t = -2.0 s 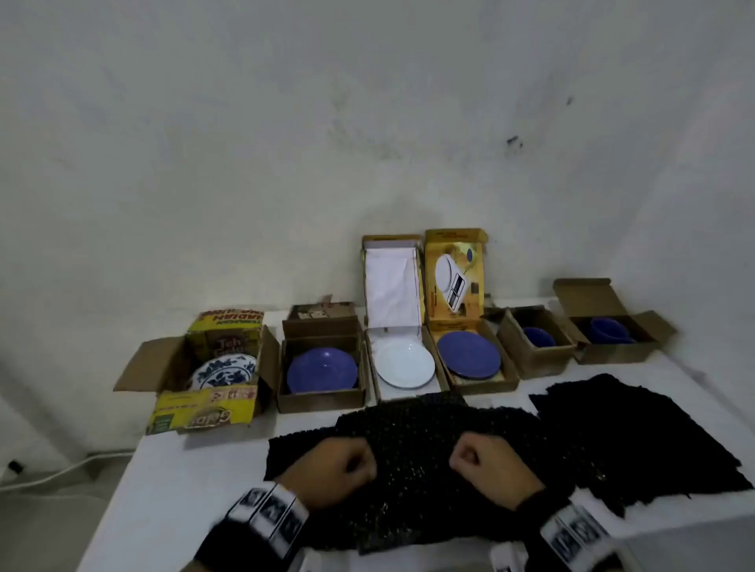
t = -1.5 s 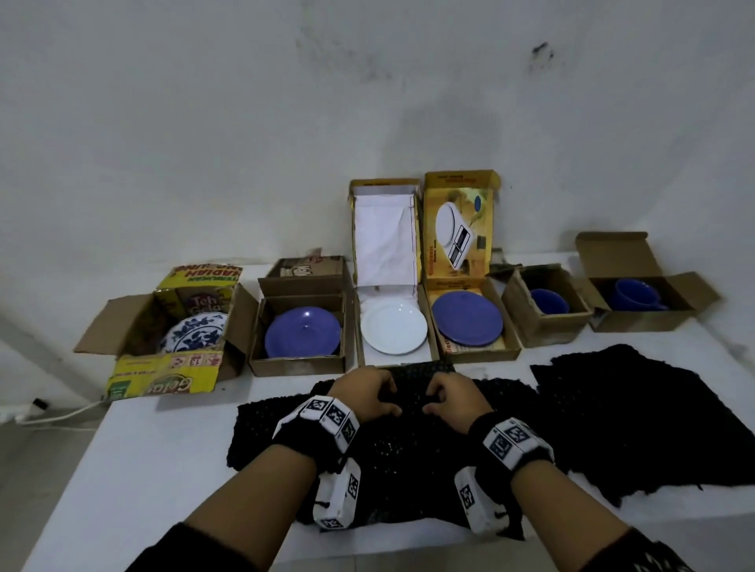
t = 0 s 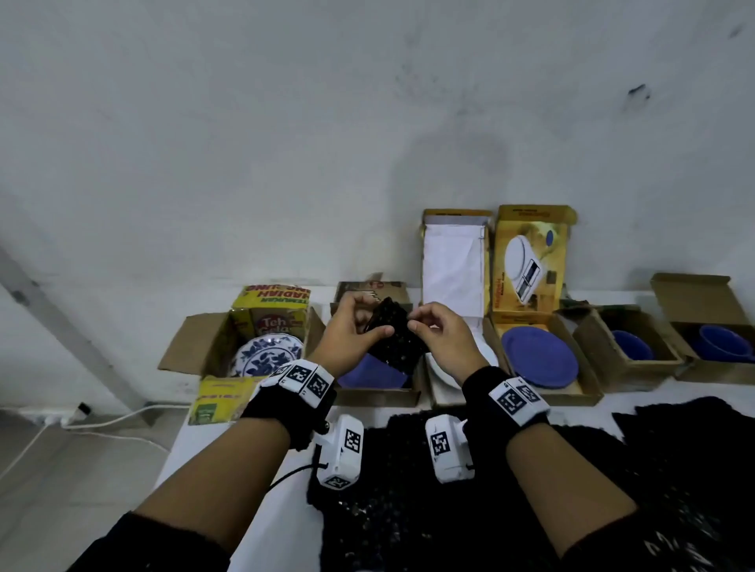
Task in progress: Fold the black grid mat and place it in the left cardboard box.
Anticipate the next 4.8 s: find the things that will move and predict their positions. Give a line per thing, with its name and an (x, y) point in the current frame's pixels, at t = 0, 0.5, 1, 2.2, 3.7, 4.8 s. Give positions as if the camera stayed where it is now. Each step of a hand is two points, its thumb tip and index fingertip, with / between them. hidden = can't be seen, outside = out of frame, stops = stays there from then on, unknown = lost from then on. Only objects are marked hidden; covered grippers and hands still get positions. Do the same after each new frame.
small black mesh piece: (395, 335) (314, 316) (305, 305) (305, 338) hidden hidden
left hand: (389, 328)/(375, 304) (309, 311)/(304, 307) (296, 303)/(288, 296) (290, 342)/(299, 343) (463, 425)/(458, 416) (488, 394)/(475, 387)
right hand: (408, 326)/(410, 318) (324, 309)/(320, 300) (315, 296)/(311, 293) (299, 338)/(309, 328) (491, 432)/(493, 423) (499, 413)/(513, 392)

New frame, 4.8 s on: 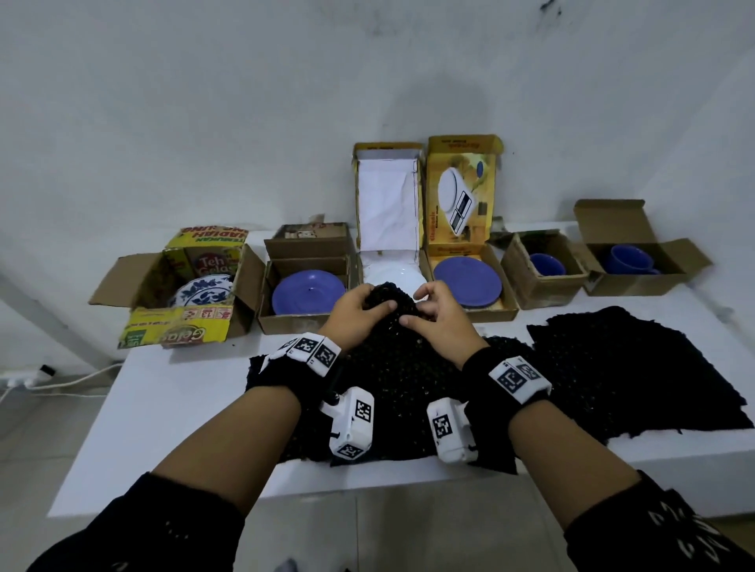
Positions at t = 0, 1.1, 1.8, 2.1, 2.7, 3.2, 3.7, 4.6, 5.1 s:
small black mesh piece: (390, 302) (206, 249) (176, 269) (179, 274) hidden hidden hidden hidden hidden
small black mesh piece: hidden hidden hidden hidden hidden hidden hidden (381, 318) (309, 298)
left hand: (395, 303)/(387, 300) (174, 249)/(172, 244) (161, 273)/(154, 266) (160, 271)/(153, 265) (156, 251)/(154, 246) (338, 339)/(335, 333) (366, 393)/(357, 367) (357, 326)/(350, 337) (298, 287)/(297, 293)
right hand: (401, 317)/(413, 298) (212, 242)/(208, 227) (183, 275)/(179, 283) (182, 275)/(182, 281) (184, 247)/(183, 247) (369, 332)/(374, 327) (390, 394)/(402, 373) (366, 328)/(392, 292) (309, 290)/(306, 297)

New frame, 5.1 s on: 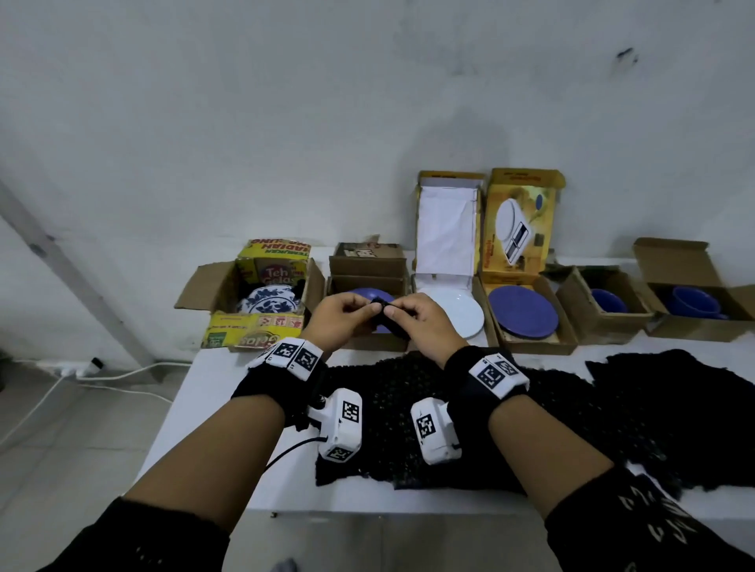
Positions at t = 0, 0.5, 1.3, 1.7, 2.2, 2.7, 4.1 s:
small black mesh piece: (387, 316) (288, 284) (245, 302) hidden hidden hidden hidden
black grid mat: (387, 425) hidden hidden hidden hidden hidden (476, 422)
left hand: (377, 305)/(376, 311) (259, 269)/(253, 265) (227, 296)/(223, 295) (225, 300)/(222, 299) (224, 299)/(222, 298) (226, 294)/(223, 295) (471, 375)/(466, 350)
right hand: (388, 309)/(384, 315) (282, 282)/(284, 269) (243, 290)/(247, 290) (234, 323)/(234, 324) (227, 315)/(225, 324) (224, 323)/(226, 324) (495, 392)/(505, 381)

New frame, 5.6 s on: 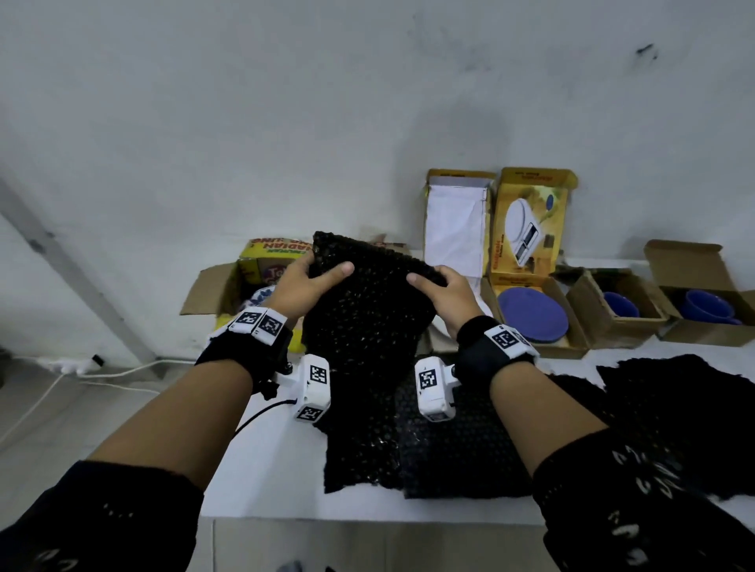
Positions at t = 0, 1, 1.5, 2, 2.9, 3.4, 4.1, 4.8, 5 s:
black grid mat: (368, 336) (280, 297) (276, 290) (279, 294) (263, 290) stops
dark grey grid mat: (460, 448) (460, 448) (460, 448) (460, 448) (460, 448) (473, 419) (475, 411) (468, 357) (447, 338)
left hand: (355, 263)/(343, 257) (249, 292)/(240, 266) (252, 296)/(241, 272) (245, 293)/(246, 284) (340, 287)/(339, 288) (432, 394)/(398, 361) (412, 364)/(399, 371) (402, 318)/(392, 301) (394, 322)/(374, 302)
right hand: (407, 276)/(415, 278) (301, 281)/(309, 270) (266, 296)/(287, 308) (288, 299)/(304, 293) (388, 292)/(387, 289) (510, 396)/(536, 391) (529, 402)/(552, 409) (520, 330)/(518, 315) (500, 302)/(500, 297)

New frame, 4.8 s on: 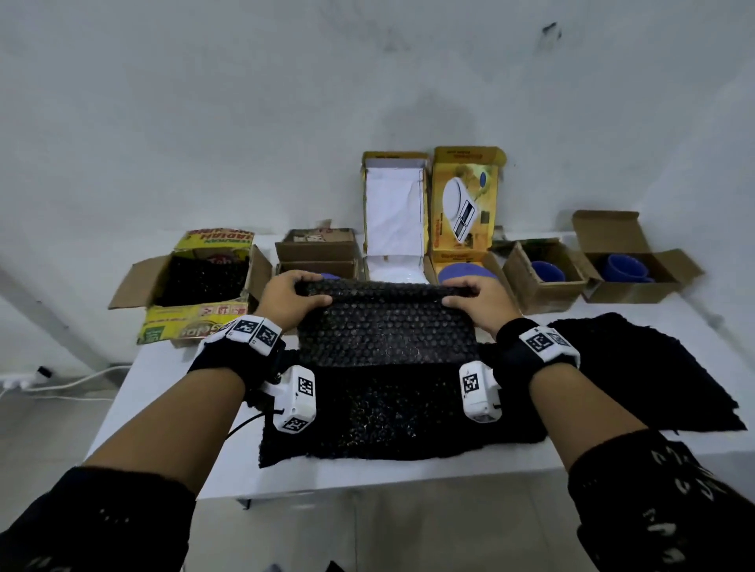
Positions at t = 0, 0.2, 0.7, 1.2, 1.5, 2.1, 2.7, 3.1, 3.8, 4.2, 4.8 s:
dark grey grid mat: (387, 324) (365, 307) (285, 266) (208, 241) (193, 250) (197, 276) (201, 281) stops
black grid mat: (383, 413) (383, 413) (383, 413) (383, 413) (383, 413) (383, 413) (383, 413) (383, 413) (412, 400) (404, 335) (339, 295)
left hand: (331, 294)/(322, 280) (322, 299)/(303, 281) (289, 252)/(292, 249) (208, 225)/(193, 218) (188, 242)/(159, 226) (187, 278)/(187, 265) (198, 253)/(198, 254) (350, 321)/(344, 320) (396, 382)/(384, 354) (402, 305)/(383, 284) (334, 258)/(338, 262)
right hand: (442, 298)/(441, 284) (420, 272)/(421, 268) (296, 255)/(307, 211) (231, 210)/(252, 200) (219, 249)/(237, 229) (205, 304)/(205, 285) (229, 260)/(230, 256) (401, 332)/(402, 328) (442, 375)/(453, 374) (436, 307)/(434, 300) (376, 303)/(403, 281)

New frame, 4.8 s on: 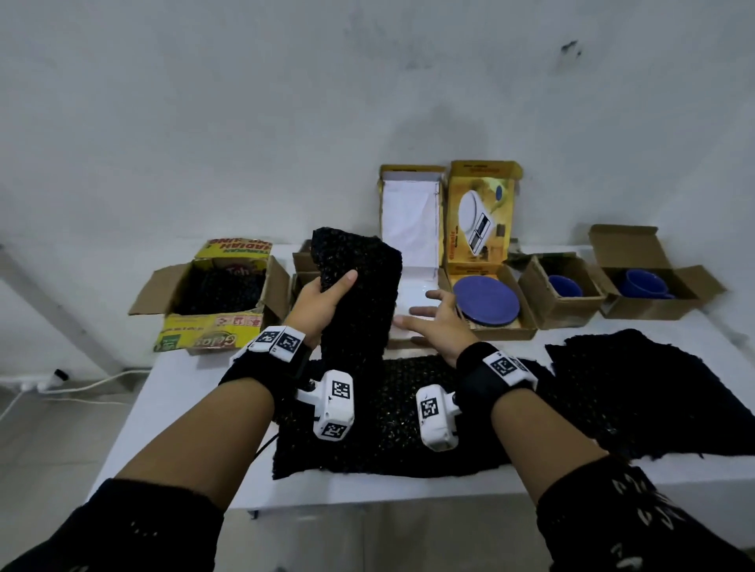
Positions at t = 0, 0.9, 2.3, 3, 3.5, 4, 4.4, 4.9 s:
black grid mat: (356, 307) (282, 284) (237, 293) (235, 296) (219, 292) stops
black grid mat: (395, 425) (395, 425) (395, 425) (395, 425) (395, 425) (395, 425) (433, 423) (428, 356)
left hand: (355, 271)/(358, 275) (236, 259)/(228, 255) (211, 281)/(202, 257) (197, 279)/(204, 273) (295, 290)/(298, 286) (419, 376)/(416, 358) (443, 374)/(437, 353) (448, 301)/(442, 298)
right hand: (396, 316)/(422, 295) (308, 254)/(308, 247) (234, 263)/(236, 259) (214, 314)/(215, 302) (328, 288)/(326, 284) (460, 397)/(480, 382) (459, 402)/(478, 380) (443, 342)/(466, 319)

